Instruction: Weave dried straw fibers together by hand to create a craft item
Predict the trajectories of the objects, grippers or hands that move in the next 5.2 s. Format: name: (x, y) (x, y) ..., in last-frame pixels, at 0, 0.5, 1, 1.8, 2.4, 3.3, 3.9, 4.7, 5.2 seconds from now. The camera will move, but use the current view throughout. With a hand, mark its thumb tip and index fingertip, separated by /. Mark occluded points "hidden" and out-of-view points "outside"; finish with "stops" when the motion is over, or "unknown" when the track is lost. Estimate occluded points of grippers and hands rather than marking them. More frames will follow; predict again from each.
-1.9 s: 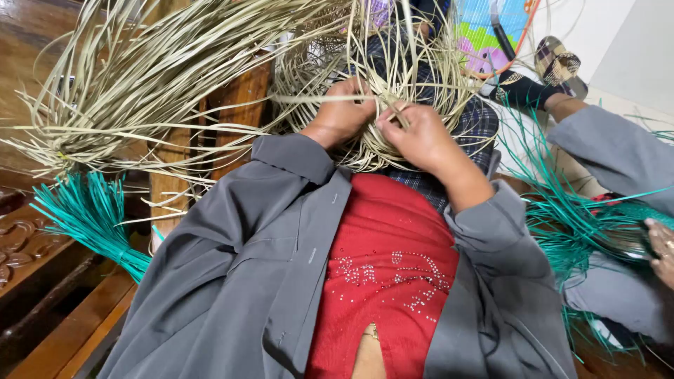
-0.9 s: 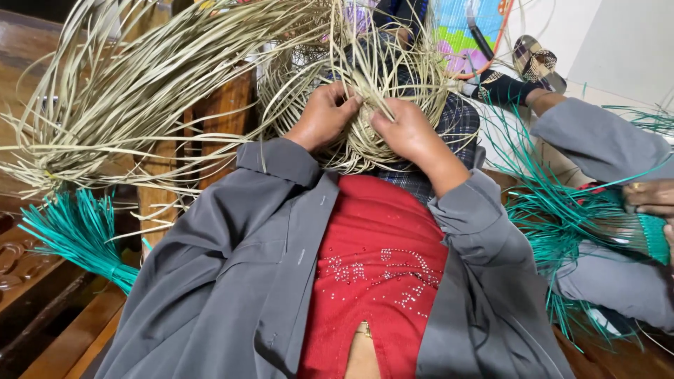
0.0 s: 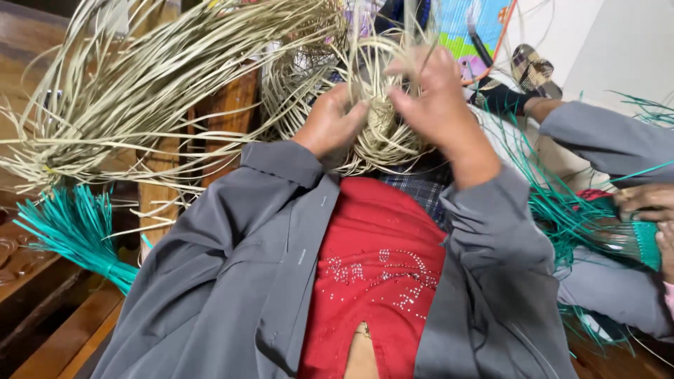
partly woven straw basket: (379, 122) (365, 122) (364, 120) (349, 123) (345, 124) (341, 126) (341, 122) (352, 120) (353, 119)
left hand: (363, 108)/(369, 108) (361, 104)/(361, 104) (350, 106)/(343, 111) (295, 40)/(299, 52) (324, 112)/(323, 120) (333, 112)/(330, 118) (335, 113)/(334, 119) (338, 111)/(339, 115) (339, 112)/(341, 116)
right hand: (391, 91)/(388, 78) (377, 128)/(376, 128) (638, 75)/(628, 77) (359, 136)/(356, 130) (361, 124)/(354, 116) (338, 109)/(339, 107) (335, 137)/(340, 136) (361, 125)/(357, 123) (349, 137)/(353, 129)

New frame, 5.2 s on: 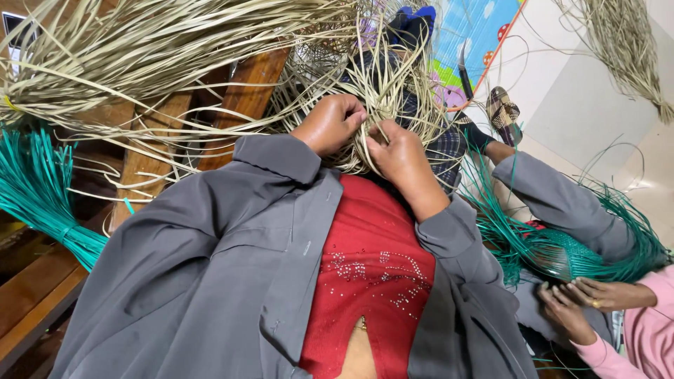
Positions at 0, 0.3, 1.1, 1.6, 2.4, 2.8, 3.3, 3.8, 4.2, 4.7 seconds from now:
partly woven straw basket: (373, 126) (373, 126) (377, 133) (371, 130) (380, 128) (372, 119) (376, 134) (378, 125) (363, 119) (359, 109)
left hand: (362, 117)/(361, 121) (363, 119)/(360, 122) (370, 123)/(359, 122) (362, 117)/(361, 119) (361, 112)/(359, 117) (363, 116)/(359, 120) (367, 122)/(359, 117) (361, 115)/(354, 114) (350, 111)/(345, 112) (351, 65)/(348, 64)
right hand: (366, 143)/(371, 136) (368, 134)/(374, 135) (381, 114)/(373, 104) (372, 115)/(368, 108) (398, 129)/(406, 130) (365, 136)/(374, 138) (375, 110)/(372, 103) outside (367, 127)/(387, 85) (362, 152)/(359, 128)

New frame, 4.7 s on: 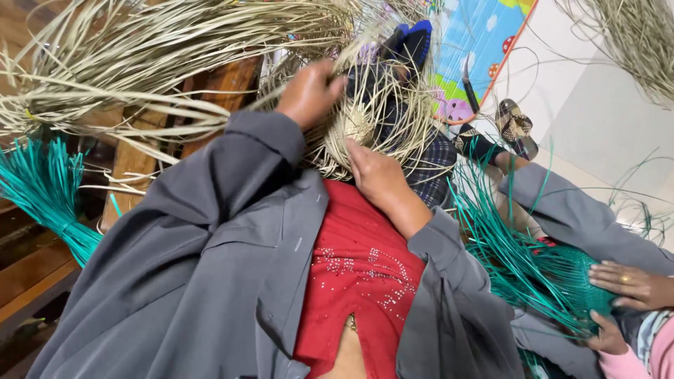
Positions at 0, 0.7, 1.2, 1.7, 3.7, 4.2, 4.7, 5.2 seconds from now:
single long straw strand: hidden hidden hidden hidden (323, 187) (373, 239) (428, 263) (335, 248)
left hand: (341, 81)/(339, 80) (97, 45)/(87, 38) (227, 33)/(225, 30) (235, 40)/(235, 47) unknown
right hand: (354, 161)/(350, 138) (420, 150)/(423, 134) (414, 167)/(415, 156) (401, 156)/(400, 143) (581, 235)/(574, 228) (610, 245)/(605, 234) (589, 191)/(591, 187) (421, 154)/(414, 164)

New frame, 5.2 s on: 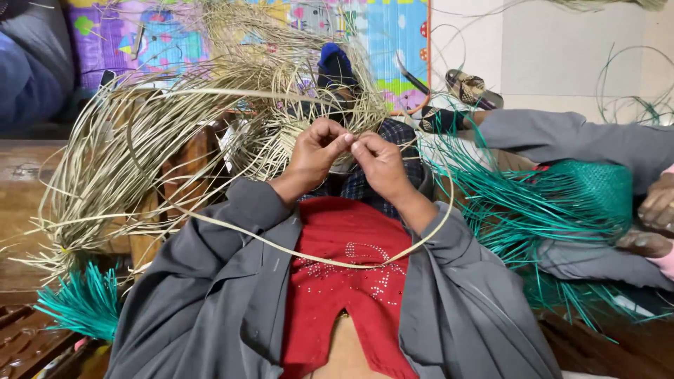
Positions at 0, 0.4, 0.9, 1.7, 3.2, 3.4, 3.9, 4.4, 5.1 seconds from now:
partly woven straw basket: (300, 142) (300, 142) (300, 142) (300, 142) (306, 157) (307, 160) (312, 166) (313, 161) (311, 169)
single long straw strand: (316, 259) (331, 264) (326, 195) (264, 139) hidden hidden hidden hidden hidden
left hand: (350, 136)/(347, 136) (343, 144)/(341, 146) (317, 159)/(313, 159) (68, 126)/(73, 124) (277, 146)/(278, 147) (275, 153)/(276, 153) (286, 160)/(287, 161) (288, 157)/(289, 161) (291, 156)/(293, 159)
right hand: (354, 146)/(354, 157) (342, 153)/(342, 160) (447, 107)/(436, 105) (437, 203)/(435, 208) (306, 166)/(297, 149) (311, 175)/(300, 165) (313, 181)/(301, 174) (308, 181)/(300, 174) (300, 160)/(284, 148)

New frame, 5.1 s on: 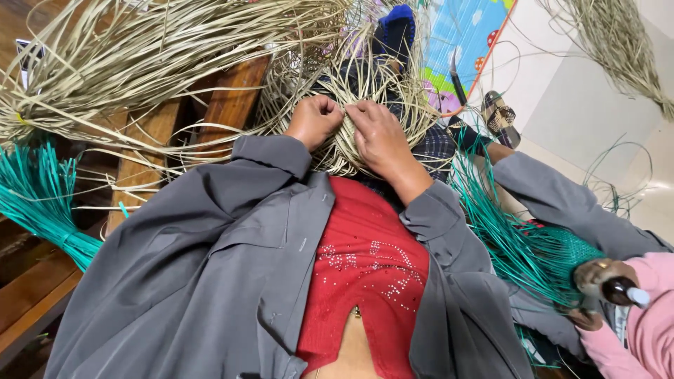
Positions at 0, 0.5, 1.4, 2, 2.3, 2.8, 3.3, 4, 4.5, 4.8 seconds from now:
partly woven straw basket: (348, 132) (353, 133) (364, 131) (356, 130) (358, 133) (361, 130) (362, 133) (364, 129) (364, 132) (370, 132)
left hand: (339, 114)/(339, 117) (341, 113)/(340, 117) (345, 114)/(343, 117) (349, 115)/(346, 118) (347, 115)/(346, 117) (352, 120)/(346, 124) (351, 117)/(346, 124) (350, 112)/(346, 121) (350, 114)/(346, 120) (355, 124)/(347, 123)
right hand: (357, 127)/(346, 107) (340, 106)/(340, 101) (389, 117)/(386, 114) (356, 130)/(361, 126) (365, 126)/(359, 121) (363, 111)/(358, 108) (355, 109)/(355, 104) (377, 125)/(374, 123) (368, 134)/(366, 129) (373, 89)/(364, 83)

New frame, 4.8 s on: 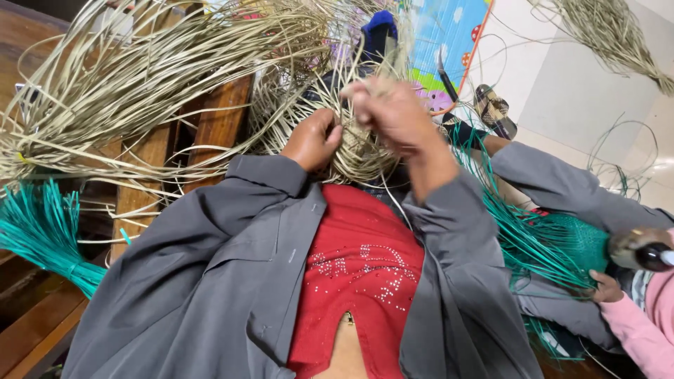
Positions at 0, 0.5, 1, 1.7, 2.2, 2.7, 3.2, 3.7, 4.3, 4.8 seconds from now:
partly woven straw basket: (356, 137) (354, 135) (341, 141) (342, 142) (345, 139) (345, 138) (344, 139) (347, 141) (349, 132) (341, 134)
left hand: (342, 130)/(333, 130) (333, 122)/(330, 130) (336, 124)/(330, 131) (333, 131)/(333, 134) (333, 127)/(332, 131) (337, 130)/(336, 134) (335, 127)/(335, 129) (337, 130)/(337, 133) (326, 129)/(325, 134) (323, 126)/(323, 130)
right hand: (354, 94)/(345, 90) (421, 112)/(457, 87) (347, 141)/(344, 133) (330, 124)/(329, 118) (347, 134)/(346, 133) (345, 142)/(354, 147) (353, 138)/(345, 136) (346, 140)/(346, 136) outside/(656, 4) (341, 149)/(342, 131)

